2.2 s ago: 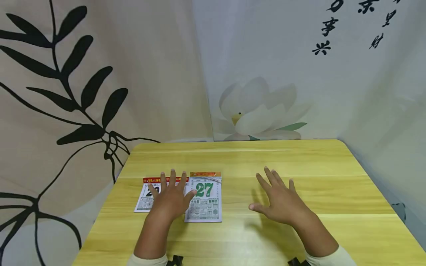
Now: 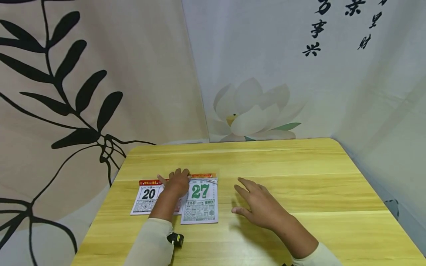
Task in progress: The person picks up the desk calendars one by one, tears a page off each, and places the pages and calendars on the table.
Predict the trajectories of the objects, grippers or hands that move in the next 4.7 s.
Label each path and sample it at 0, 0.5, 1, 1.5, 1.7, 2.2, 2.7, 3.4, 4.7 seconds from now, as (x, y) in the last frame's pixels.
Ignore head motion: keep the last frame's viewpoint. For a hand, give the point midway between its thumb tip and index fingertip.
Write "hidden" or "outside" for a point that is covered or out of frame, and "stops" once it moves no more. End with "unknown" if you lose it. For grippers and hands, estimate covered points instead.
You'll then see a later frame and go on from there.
large tear-off calendar with orange-gold header: (200, 199) (201, 199) (203, 197) (201, 194) (201, 192) (203, 191) (206, 188) (213, 188) (230, 181)
green 27 calendar page: (200, 201) (201, 202) (203, 200) (201, 197) (201, 194) (203, 193) (206, 190) (213, 191) (230, 184)
left hand: (185, 175) (185, 175) (189, 172) (189, 166) (187, 164) (188, 160) (191, 160) (196, 158) (212, 151)

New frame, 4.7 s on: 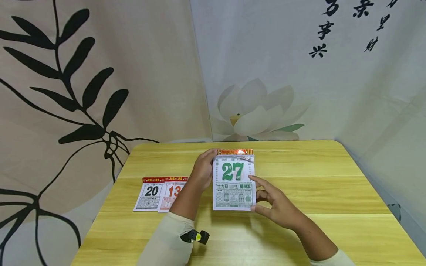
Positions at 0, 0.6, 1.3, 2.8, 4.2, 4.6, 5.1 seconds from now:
right hand: (246, 193) (247, 194) (249, 189) (256, 189) (244, 204) (236, 208) (228, 207)

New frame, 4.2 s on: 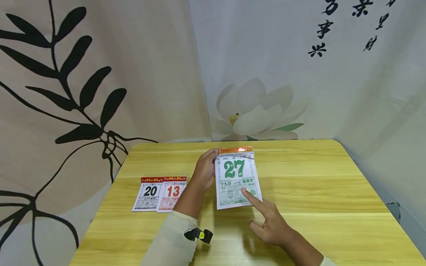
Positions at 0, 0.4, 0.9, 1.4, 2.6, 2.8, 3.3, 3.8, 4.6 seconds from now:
right hand: (243, 204) (235, 207) (227, 207) (225, 202) (227, 194) (227, 193) (229, 193) (230, 193) (230, 188)

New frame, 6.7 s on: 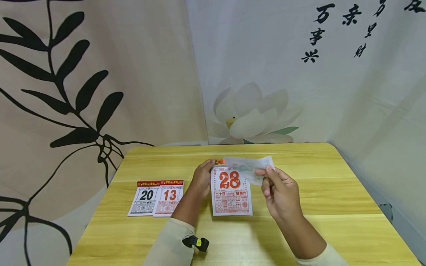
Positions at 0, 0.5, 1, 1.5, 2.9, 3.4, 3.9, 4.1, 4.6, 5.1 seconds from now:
large tear-off calendar with orange-gold header: (231, 188) (229, 189) (225, 188) (227, 190) (251, 196) (257, 197) (259, 199) (258, 201) stops
green 27 calendar page: (250, 168) (259, 166) (277, 155) (285, 155) (300, 176) (301, 184) (299, 190) (295, 191) (291, 195) (292, 197)
left hand: (213, 160) (210, 161) (205, 162) (210, 163) (233, 168) (239, 168) (241, 171) (241, 173) (241, 176) (237, 176)
right hand: (260, 167) (273, 163) (293, 157) (301, 158) (312, 179) (305, 184) (293, 192) (291, 197) (285, 204) (285, 208)

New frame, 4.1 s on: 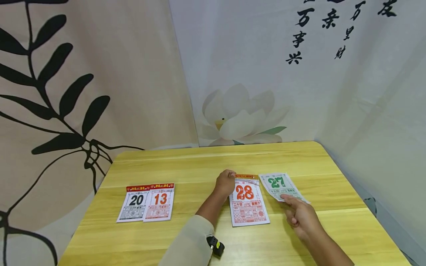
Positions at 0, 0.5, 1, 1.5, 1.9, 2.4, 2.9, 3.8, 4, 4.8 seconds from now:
left hand: (231, 173) (231, 176) (228, 177) (216, 176) (207, 176) (190, 175) (167, 178) (148, 186) (149, 186) (154, 185)
right hand: (280, 195) (275, 203) (274, 206) (263, 202) (252, 197) (239, 194) (227, 191) (214, 190) (214, 191) (213, 196)

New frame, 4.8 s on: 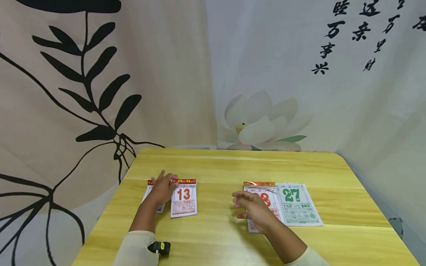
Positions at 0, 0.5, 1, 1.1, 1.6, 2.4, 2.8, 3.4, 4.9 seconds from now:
small tear-off calendar with red 13: (184, 198) (191, 193) (205, 194) (207, 194) (219, 193) (228, 193) (231, 192) stops
left hand: (174, 181) (182, 174) (196, 175) (198, 175) (207, 172) (216, 172) (219, 172) stops
right hand: (230, 196) (232, 195) (233, 194) (233, 194) (230, 191) (233, 198) (232, 200) (232, 199) (222, 208)

